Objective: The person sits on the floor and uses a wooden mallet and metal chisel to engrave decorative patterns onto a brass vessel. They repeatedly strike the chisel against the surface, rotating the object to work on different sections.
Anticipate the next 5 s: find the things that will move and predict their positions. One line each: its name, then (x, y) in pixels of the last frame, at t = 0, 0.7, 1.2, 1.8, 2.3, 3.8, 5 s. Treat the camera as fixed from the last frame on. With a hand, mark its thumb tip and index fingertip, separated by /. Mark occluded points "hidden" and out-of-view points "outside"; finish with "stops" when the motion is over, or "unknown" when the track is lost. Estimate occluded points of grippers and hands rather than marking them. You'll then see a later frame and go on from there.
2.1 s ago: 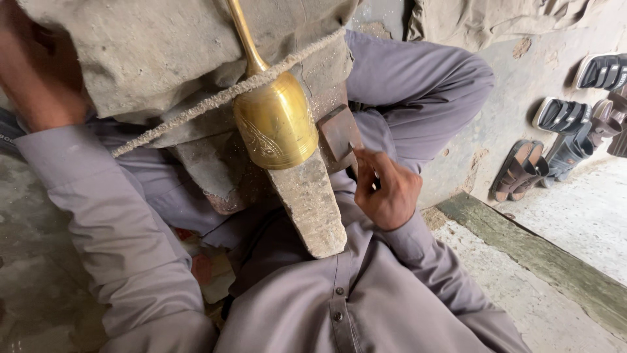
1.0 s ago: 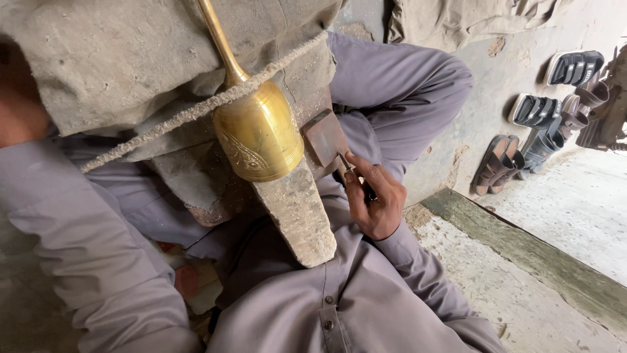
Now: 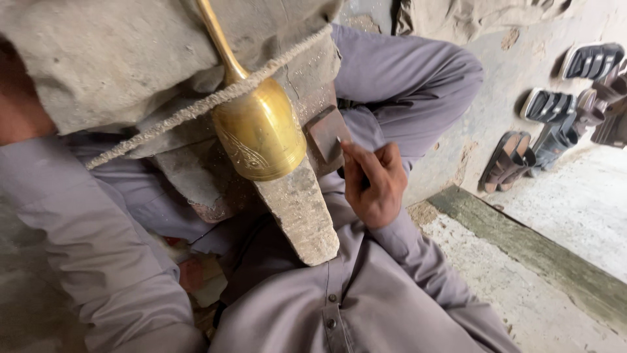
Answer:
metal chisel: (351, 162) (354, 156) (358, 167) (359, 159) (398, 152) (338, 116) (335, 138)
right hand: (349, 153)/(349, 144) (352, 149)/(350, 140) (352, 149)/(351, 140) (356, 149)/(352, 139) (386, 153)/(390, 140) (321, 123)/(333, 95) (331, 130)/(325, 112)

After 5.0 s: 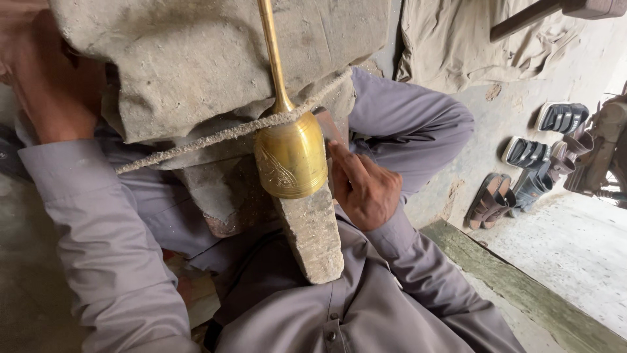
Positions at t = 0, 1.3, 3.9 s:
metal chisel: (343, 172) (356, 173) (367, 178)
left hand: (76, 66)/(77, 54) (79, 55)/(80, 41) unknown
right hand: (339, 165)/(337, 149) (343, 152)/(340, 143) (352, 156)/(355, 148)

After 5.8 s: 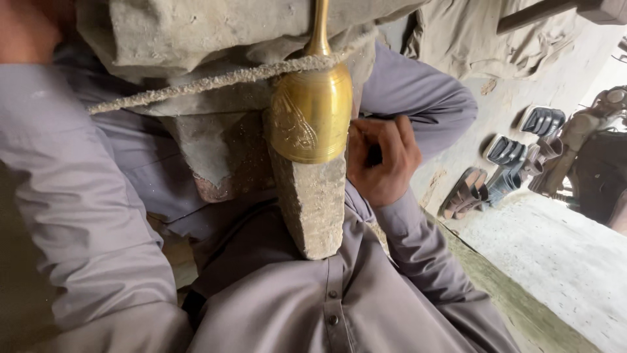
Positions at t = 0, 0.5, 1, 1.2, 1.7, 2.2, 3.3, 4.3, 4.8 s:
metal chisel: (370, 152) (371, 141) (415, 130) (383, 174) (253, 258) (158, 74) outside (208, 18) (241, 25)
wooden mallet stick: hidden hidden hidden hidden (324, 151) (374, 120) hidden hidden hidden
right hand: (356, 117)/(358, 113) (359, 123)/(359, 119) (392, 127)/(410, 108) (403, 159)/(408, 146) (343, 99)/(344, 92) (362, 122)/(360, 106) unknown

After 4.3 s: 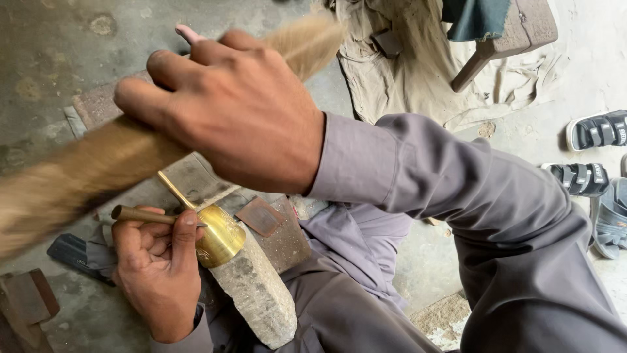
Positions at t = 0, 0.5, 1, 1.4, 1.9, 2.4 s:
metal chisel: (157, 217) (168, 214) (181, 211) (188, 203) (211, 200) (136, 190)
wooden mallet stick: (157, 137) (193, 130) (230, 123) (211, 103) (269, 129) (335, 118)
left hand: (188, 217)/(161, 213) (190, 212)/(176, 220) (205, 206)/(185, 211) (213, 206)/(192, 204) (222, 207)/(200, 193) (165, 195)/(146, 185)
right hand: (175, 112)/(148, 93) (219, 102)/(190, 91) (274, 105)/(234, 96) (276, 106)/(238, 86) (304, 118)/(283, 96) (329, 155)/(352, 127)

